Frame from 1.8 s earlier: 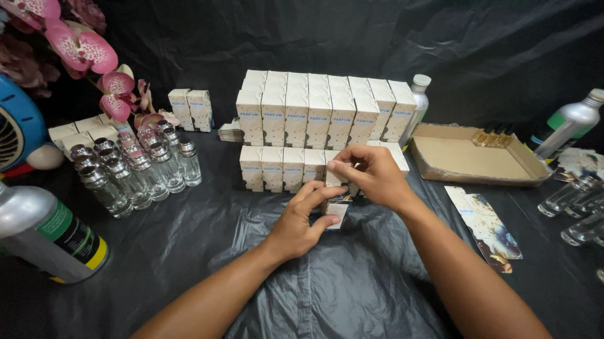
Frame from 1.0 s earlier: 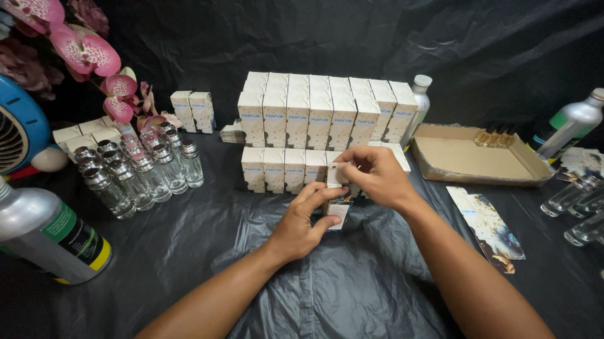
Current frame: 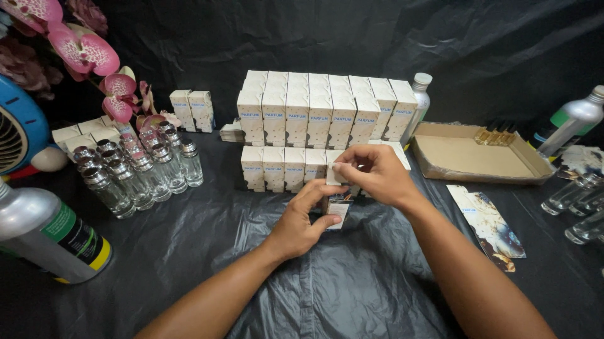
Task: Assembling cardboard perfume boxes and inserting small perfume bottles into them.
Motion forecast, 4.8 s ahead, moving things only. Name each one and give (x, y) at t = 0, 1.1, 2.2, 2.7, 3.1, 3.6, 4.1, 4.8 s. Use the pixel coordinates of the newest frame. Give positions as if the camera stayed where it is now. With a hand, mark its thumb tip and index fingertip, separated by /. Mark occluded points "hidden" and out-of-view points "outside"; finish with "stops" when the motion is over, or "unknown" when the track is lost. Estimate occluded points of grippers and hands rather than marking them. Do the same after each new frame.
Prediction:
white printed perfume box: (337, 207) (338, 207) (336, 207) (334, 207) (340, 205) (345, 208) (398, 137) (383, 126)
left hand: (342, 217)/(346, 190) (341, 217)/(346, 191) (339, 216)/(340, 188) (339, 216)/(324, 188) (336, 212)/(323, 187) (343, 224)/(333, 192) (360, 154)/(362, 128) (370, 126)/(373, 110)
right hand: (337, 167)/(333, 165) (333, 168)/(334, 165) (343, 179)/(338, 171) (340, 196)/(341, 192) (351, 212)/(334, 196) (351, 213)/(343, 193) (408, 135)/(410, 118) (391, 128)/(389, 108)

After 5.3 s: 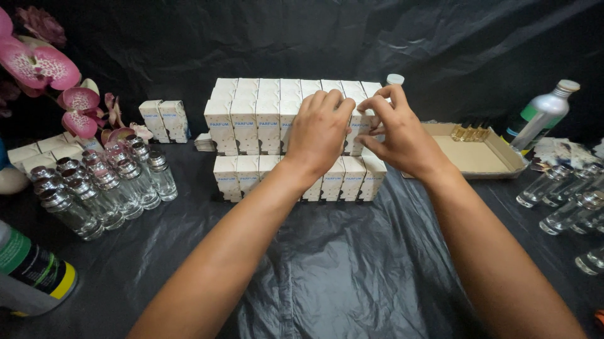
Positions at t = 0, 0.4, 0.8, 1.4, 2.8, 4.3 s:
white and blue printed perfume carton: (462, 229) (462, 229) (462, 229) (523, 214) (374, 206) (301, 169)
left hand: (346, 127)/(349, 112) (382, 146)/(389, 141) (436, 205)/(433, 196) (446, 226)/(447, 219) (354, 154)/(356, 142) (331, 152)/(327, 139)
right hand: (361, 140)/(360, 111) (394, 134)/(396, 123) (449, 200)/(456, 191) (459, 230)/(477, 224) (355, 185)/(356, 144) (333, 166)/(340, 156)

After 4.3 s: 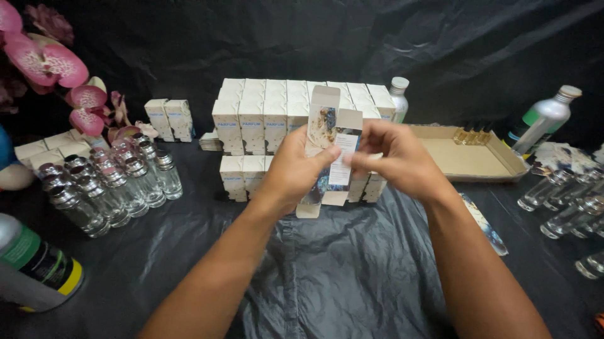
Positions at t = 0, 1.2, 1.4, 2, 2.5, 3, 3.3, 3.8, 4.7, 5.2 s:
white and blue printed perfume carton: (331, 153) (324, 162) (322, 161) (318, 152) (338, 190) (325, 160) (314, 154) (306, 158) (314, 169) (309, 163)
left hand: (341, 147)/(336, 135) (335, 152)/(334, 142) (335, 152)/(335, 141) (330, 145)/(289, 118) (342, 195)/(340, 175) (333, 144)/(334, 142) (318, 137)/(321, 138) (312, 140)/(311, 147) (329, 152)/(323, 159) (324, 148)/(316, 149)
right hand: (343, 161)/(349, 151) (335, 173)/(336, 159) (335, 196)/(334, 183) (338, 172)/(341, 155) (347, 166)/(349, 131) (335, 148)/(345, 145) (323, 181)/(335, 170) (323, 180)/(329, 174) (331, 148)/(333, 154) (328, 157)/(329, 155)

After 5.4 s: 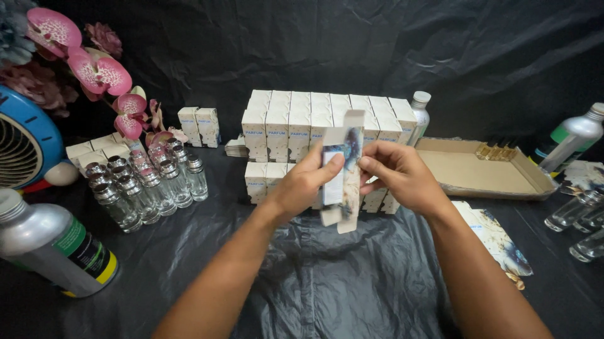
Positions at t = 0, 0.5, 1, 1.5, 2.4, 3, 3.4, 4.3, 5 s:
white and blue printed perfume carton: (341, 174) (340, 181) (343, 180) (342, 186) (348, 192) (351, 196) stops
left hand: (341, 159)/(351, 150) (349, 168)/(346, 157) (357, 192)/(342, 158) (360, 196)/(343, 158) (364, 211)/(348, 173) stops
right hand: (357, 161)/(351, 163) (354, 168)/(348, 166) (358, 162)/(353, 159) (384, 130)/(377, 130) (361, 128)/(355, 140) (358, 148)/(348, 140) (351, 148)/(348, 138) (356, 151)/(352, 135) (357, 152)/(350, 136)

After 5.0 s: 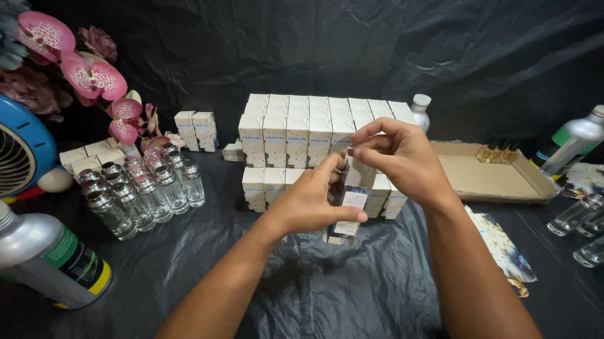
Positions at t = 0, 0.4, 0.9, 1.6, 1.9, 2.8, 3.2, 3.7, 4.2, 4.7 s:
white and blue printed perfume carton: (349, 202) (349, 201) (349, 201) (349, 201) (350, 200) (350, 199) (355, 191) (354, 189) (350, 192) (348, 193)
left hand: (365, 220)/(350, 177) (365, 220)/(350, 177) (366, 220)/(350, 178) (365, 220)/(351, 177) (367, 221)/(351, 177) (363, 226)/(354, 179) (349, 206)/(347, 149) (350, 202)/(355, 147) (348, 197)/(354, 162) (344, 194)/(340, 150)
right hand: (357, 156)/(349, 139) (351, 158)/(347, 140) (353, 155)/(350, 138) (361, 156)/(350, 138) (362, 157)/(352, 139) (362, 156)/(353, 138) (376, 127)/(369, 120) (358, 160)/(360, 135) (361, 147)/(355, 145) (359, 158)/(353, 154)

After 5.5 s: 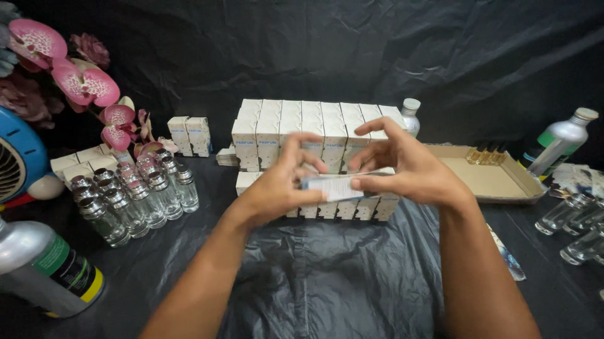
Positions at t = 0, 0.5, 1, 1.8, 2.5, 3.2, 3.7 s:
white and blue printed perfume carton: (335, 187) (376, 195) (453, 191) (473, 185) (439, 208) (337, 220) (333, 223)
small amber perfume bottle with black cap: (474, 155) (474, 155) hidden hidden (474, 120) hidden hidden
left hand: (325, 199)/(320, 144) (378, 227)/(371, 194) (462, 206)/(443, 181) (477, 189)/(467, 170) (443, 220)/(434, 196) (344, 229)/(334, 204) (341, 232)/(332, 208)
right hand: (355, 191)/(353, 136) (382, 207)/(385, 140) (490, 140)/(491, 144) (471, 154)/(470, 140) (487, 112)/(488, 99) (343, 205)/(343, 196) (337, 198)/(333, 195)

